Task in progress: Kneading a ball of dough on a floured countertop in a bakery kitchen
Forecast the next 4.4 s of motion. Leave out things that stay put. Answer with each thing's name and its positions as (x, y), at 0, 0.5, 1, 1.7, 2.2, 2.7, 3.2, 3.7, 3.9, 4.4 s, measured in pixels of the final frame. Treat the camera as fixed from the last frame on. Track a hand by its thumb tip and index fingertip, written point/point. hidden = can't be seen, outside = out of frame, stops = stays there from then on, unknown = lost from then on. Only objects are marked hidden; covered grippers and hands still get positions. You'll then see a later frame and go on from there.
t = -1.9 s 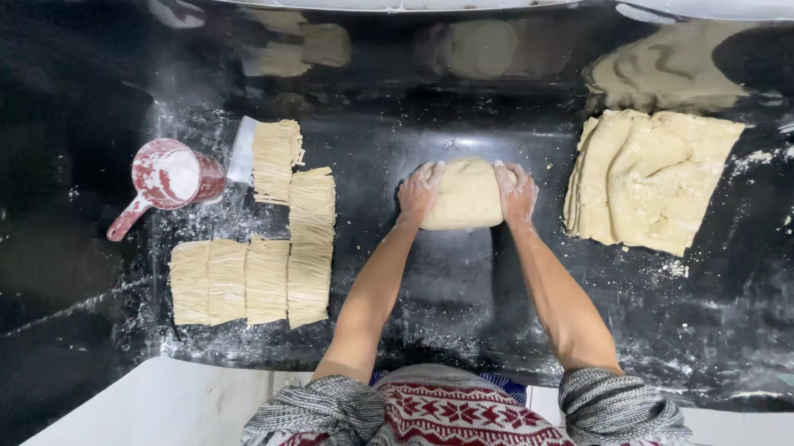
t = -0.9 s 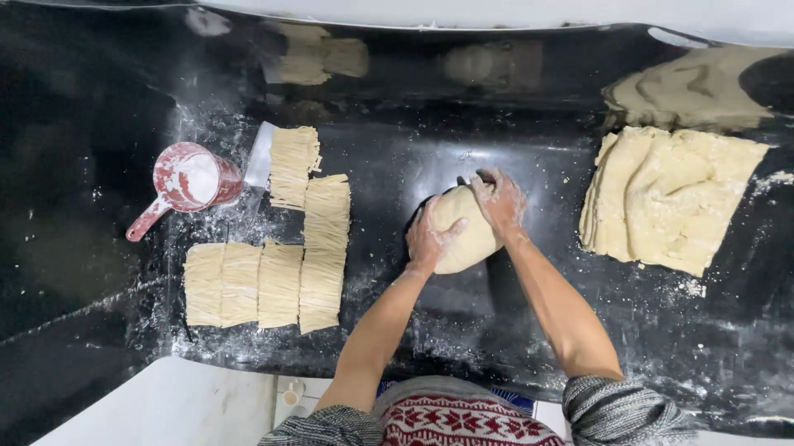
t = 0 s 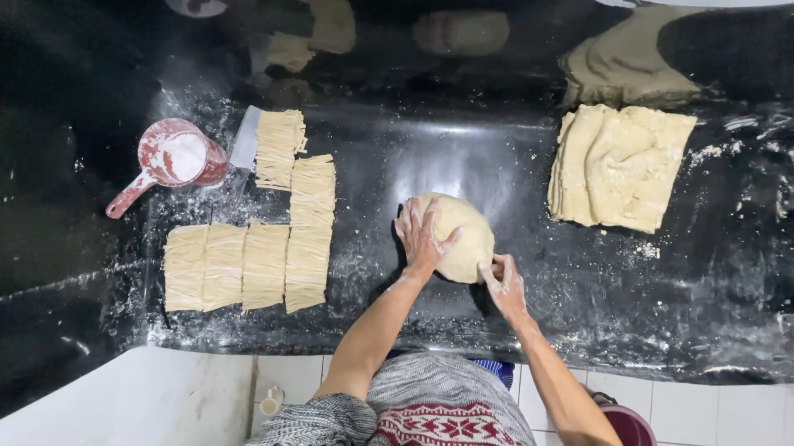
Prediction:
pale yellow dough ball: (452, 237) (443, 214) (435, 180) (449, 223) (443, 193) (453, 199) (448, 221) (435, 193) (435, 187) (447, 230)
left hand: (464, 231)/(435, 207) (442, 191)/(436, 176) (409, 161)/(409, 168) (454, 235)/(430, 215) (427, 161)/(419, 155) (441, 180)/(440, 169) (451, 225)/(435, 201) (417, 160)/(412, 160) (409, 158)/(404, 159) (457, 243)/(438, 207)
right hand: (478, 265)/(491, 259) (429, 241)/(470, 202) (433, 142)/(442, 134) (458, 270)/(467, 249) (427, 188)/(455, 161) (464, 184)/(477, 158) (455, 266)/(472, 231) (430, 183)/(450, 152) (426, 164)/(441, 140) (440, 273)/(468, 239)

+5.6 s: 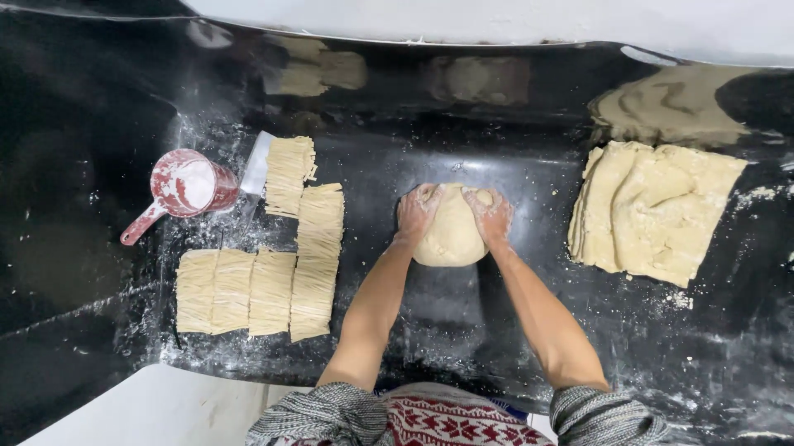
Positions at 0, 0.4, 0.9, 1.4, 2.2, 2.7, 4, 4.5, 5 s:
pale yellow dough ball: (452, 227) (459, 269) (449, 275) (454, 238) (441, 279) (446, 242) (462, 311) (426, 299) (427, 268)
left hand: (446, 188)/(437, 189) (463, 248)/(449, 237) (462, 284)/(446, 238) (435, 201)/(435, 194) (440, 286)/(425, 252) (447, 214)/(440, 199) (467, 287)/(459, 280) (398, 287)/(414, 262) (387, 248)/(396, 236)
right hand: (467, 191)/(481, 196) (482, 258)/(493, 263) (462, 284)/(478, 254) (446, 205)/(453, 190) (441, 314)/(470, 276) (440, 224)/(462, 198) (464, 349)/(482, 335) (414, 329)/(439, 288) (408, 256)/(421, 227)

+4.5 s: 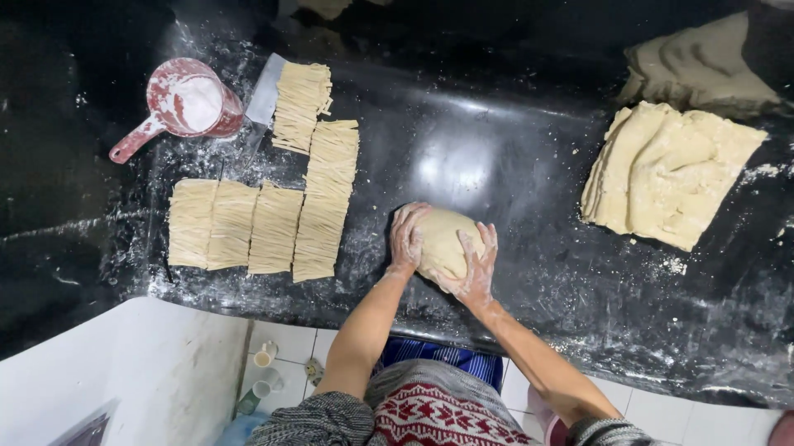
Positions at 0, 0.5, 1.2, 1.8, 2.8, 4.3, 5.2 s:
pale yellow dough ball: (444, 244) (443, 214) (466, 253) (491, 235) (479, 265) (478, 270) (472, 222)
left hand: (417, 229)/(432, 207) (402, 192)/(411, 181) (444, 220)/(441, 216) (522, 240)/(524, 223) (476, 255)/(470, 236) (500, 234)/(487, 222) (457, 164)/(452, 176)
right hand: (429, 273)/(459, 232) (427, 199)/(443, 170) (507, 261)/(501, 246) (535, 210)/(522, 199) (478, 282)/(490, 257) (520, 249)/(524, 253) (497, 154)/(489, 173)

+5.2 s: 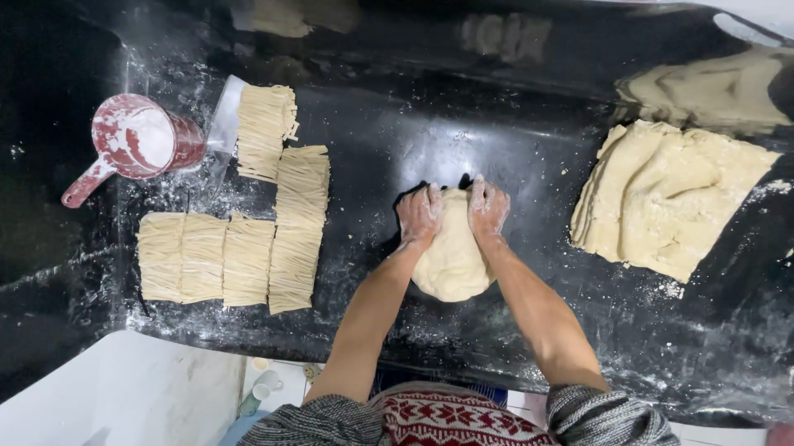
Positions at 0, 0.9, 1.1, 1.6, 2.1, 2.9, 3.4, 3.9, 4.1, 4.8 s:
pale yellow dough ball: (453, 248) (448, 270) (445, 256) (443, 224) (451, 223) (459, 277) (452, 254) (451, 231) (448, 238) (447, 304)
left hand: (435, 185)/(432, 196) (453, 295)/(428, 256) (451, 273)/(440, 239) (453, 191)/(435, 174) (435, 187)/(425, 173) (479, 246)/(466, 227) (445, 224)/(446, 209) (443, 177)/(438, 183) (439, 185)/(434, 198) (435, 278)/(425, 261)
right hand: (477, 176)/(471, 193) (454, 306)/(487, 280) (456, 273)/(478, 250) (459, 182)/(460, 183) (491, 170)/(483, 159) (467, 313)/(474, 287) (478, 227)/(484, 213) (489, 185)/(484, 184) (493, 198)/(485, 193) (452, 289)/(460, 267)

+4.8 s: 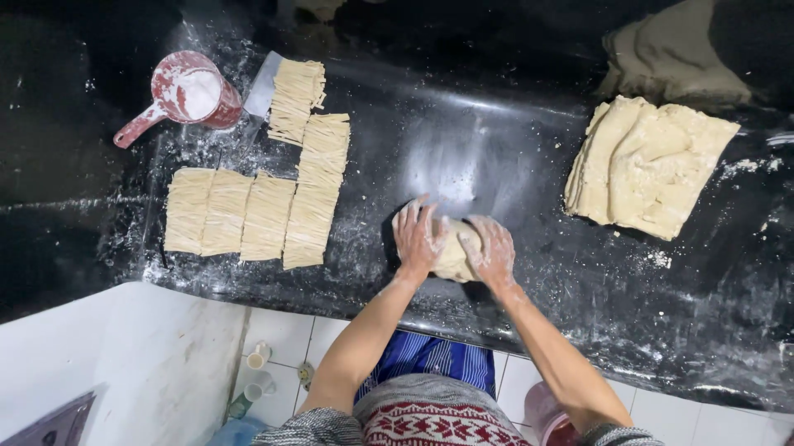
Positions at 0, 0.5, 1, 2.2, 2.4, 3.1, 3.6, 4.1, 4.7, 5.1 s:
pale yellow dough ball: (454, 249) (437, 230) (452, 224) (486, 217) (481, 209) (451, 257) (441, 221) (442, 201) (446, 213) (448, 230)
left hand: (445, 219)/(435, 206) (413, 201)/(421, 194) (422, 186)/(413, 192) (490, 194)/(485, 184) (474, 165)/(469, 165) (448, 244)/(440, 222) (421, 198)/(425, 178) (416, 170)/(418, 160) (429, 193)/(419, 176) (473, 227)/(445, 195)
right hand: (459, 236)/(467, 218) (430, 226)/(437, 213) (484, 178)/(472, 178) (499, 179)/(500, 177) (493, 163)/(494, 170) (443, 268)/(446, 246) (444, 216)/(481, 190) (471, 170)/(472, 163) (473, 197)/(478, 196) (481, 254)/(477, 256)

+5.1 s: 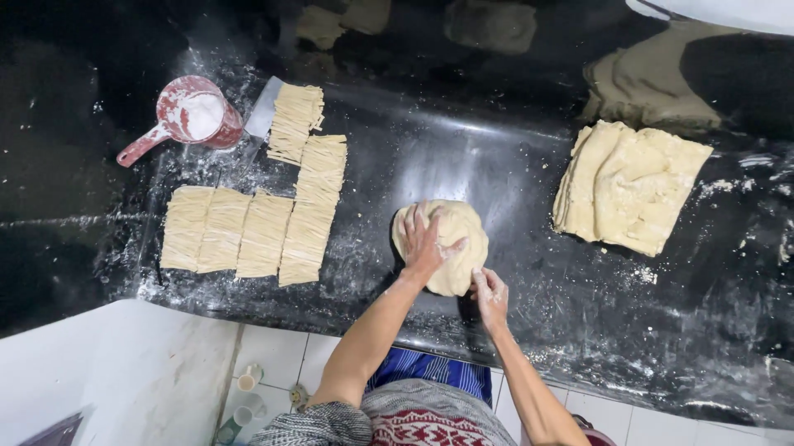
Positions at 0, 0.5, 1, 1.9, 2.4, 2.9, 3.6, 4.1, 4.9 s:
pale yellow dough ball: (443, 245) (437, 221) (442, 209) (455, 232) (445, 205) (452, 191) (455, 237) (443, 221) (444, 186)
left hand: (467, 242)/(439, 212) (443, 189)/(432, 190) (434, 168)/(429, 174) (459, 248)/(448, 218) (448, 180)/(439, 168) (431, 155)/(428, 158) (485, 282)/(473, 250) (442, 206)/(442, 196) (437, 138)/(424, 149)
right hand: (475, 268)/(471, 270) (441, 211)/(473, 200) (462, 176)/(470, 177) (462, 273)/(482, 261) (445, 199)/(467, 179) (469, 156)/(468, 159) (465, 266)/(476, 253) (427, 254)/(457, 218) (446, 151)/(456, 154)

